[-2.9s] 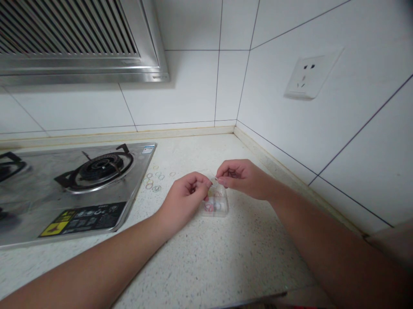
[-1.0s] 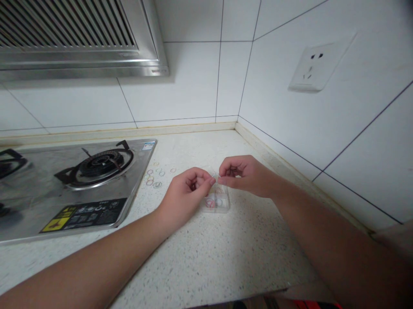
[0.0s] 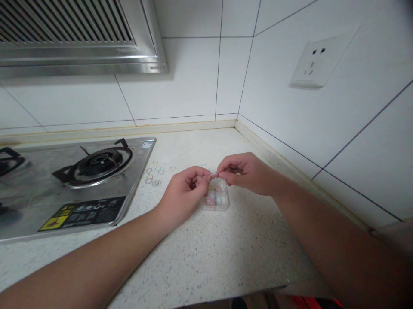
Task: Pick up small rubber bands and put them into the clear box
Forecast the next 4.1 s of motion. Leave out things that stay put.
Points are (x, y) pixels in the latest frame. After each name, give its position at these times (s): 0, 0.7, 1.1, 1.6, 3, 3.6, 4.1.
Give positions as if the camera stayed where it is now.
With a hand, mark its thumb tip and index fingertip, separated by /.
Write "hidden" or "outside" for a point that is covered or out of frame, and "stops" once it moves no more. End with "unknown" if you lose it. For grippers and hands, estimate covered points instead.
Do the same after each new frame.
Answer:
small white rubber band: (215, 174) (216, 179) (227, 172) (234, 172) hidden hidden hidden
left hand: (213, 177)/(213, 181) (216, 179)/(211, 182) (208, 172)/(210, 181) (208, 173)/(210, 184) (212, 191)/(209, 193) (142, 165)/(141, 166) (145, 175)/(145, 174)
right hand: (218, 177)/(217, 178) (218, 184)/(222, 179) (220, 176)/(221, 174) (226, 174)/(224, 173) stops

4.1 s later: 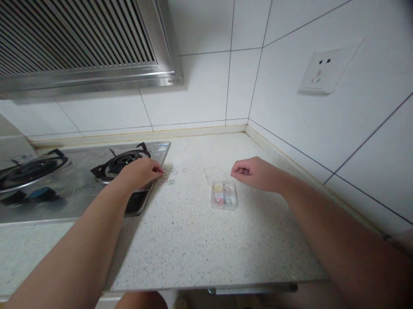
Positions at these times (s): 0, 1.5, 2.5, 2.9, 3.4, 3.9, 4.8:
small pale green rubber band: hidden (177, 167) (219, 177) (220, 177) (219, 178) (221, 178) (219, 182)
left hand: (161, 175)/(161, 174) (188, 168)/(185, 171) (218, 176)/(215, 184) (220, 180)/(215, 184) (219, 180)/(215, 184) (219, 179)/(215, 185) (216, 174)/(218, 193)
right hand: (233, 175)/(234, 178) (233, 177)/(234, 179) (222, 180)/(224, 180) (223, 179)/(224, 181) (224, 181)/(225, 181) (224, 179)/(225, 180) (223, 184)/(224, 183)

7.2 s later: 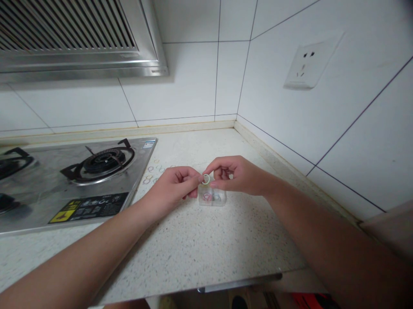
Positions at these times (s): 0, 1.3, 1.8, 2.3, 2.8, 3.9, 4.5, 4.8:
small pale green rubber band: (206, 179) (210, 181) (210, 179) (210, 181) (210, 180) (222, 173) (226, 175) (227, 176)
left hand: (206, 178)/(201, 189) (209, 183)/(206, 187) (208, 184)/(208, 190) (210, 186)/(208, 194) (210, 185)/(207, 192) (210, 187)/(207, 192) stops
right hand: (211, 187)/(204, 176) (212, 181)/(213, 180) (212, 179)/(214, 180) (212, 181)/(211, 182) (211, 186)/(211, 184) (215, 176)/(212, 173) (219, 177)/(214, 174) (219, 179)/(215, 175)

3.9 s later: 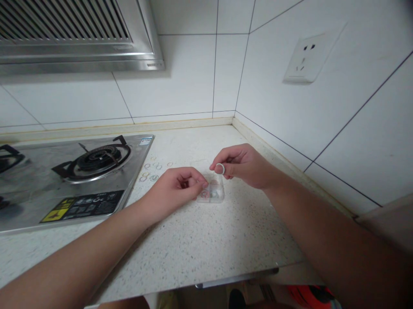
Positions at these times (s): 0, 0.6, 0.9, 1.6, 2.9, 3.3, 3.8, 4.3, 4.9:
small pale green rubber band: (220, 169) (224, 171) (225, 172) (215, 187) hidden hidden hidden hidden hidden
left hand: (207, 183)/(205, 189) (207, 185)/(205, 191) (207, 185)/(205, 191) (193, 179)/(192, 182) (146, 154)/(146, 152) (152, 174)/(152, 175) (152, 176)/(151, 177) (153, 170)/(150, 172) (155, 164)/(152, 166)
right hand: (212, 172)/(210, 170) (217, 174)/(212, 170) (217, 175)/(213, 172) (217, 187)/(213, 187) (217, 177)/(217, 179) stops

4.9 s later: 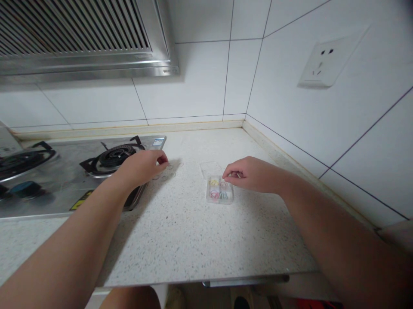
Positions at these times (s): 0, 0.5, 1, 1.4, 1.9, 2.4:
small pale yellow rubber band: (168, 163) (190, 164) (212, 171) (214, 174) (214, 172) (215, 170)
left hand: (167, 164)/(164, 165) (190, 164)/(187, 166) (211, 170)/(208, 174) (214, 172)/(211, 175) (214, 171)/(212, 176) (213, 169)/(212, 177)
right hand: (227, 180)/(228, 182) (226, 180)/(226, 182) (215, 183)/(213, 177) (216, 176)/(218, 173) (216, 174)/(218, 173) (217, 172)/(217, 174)

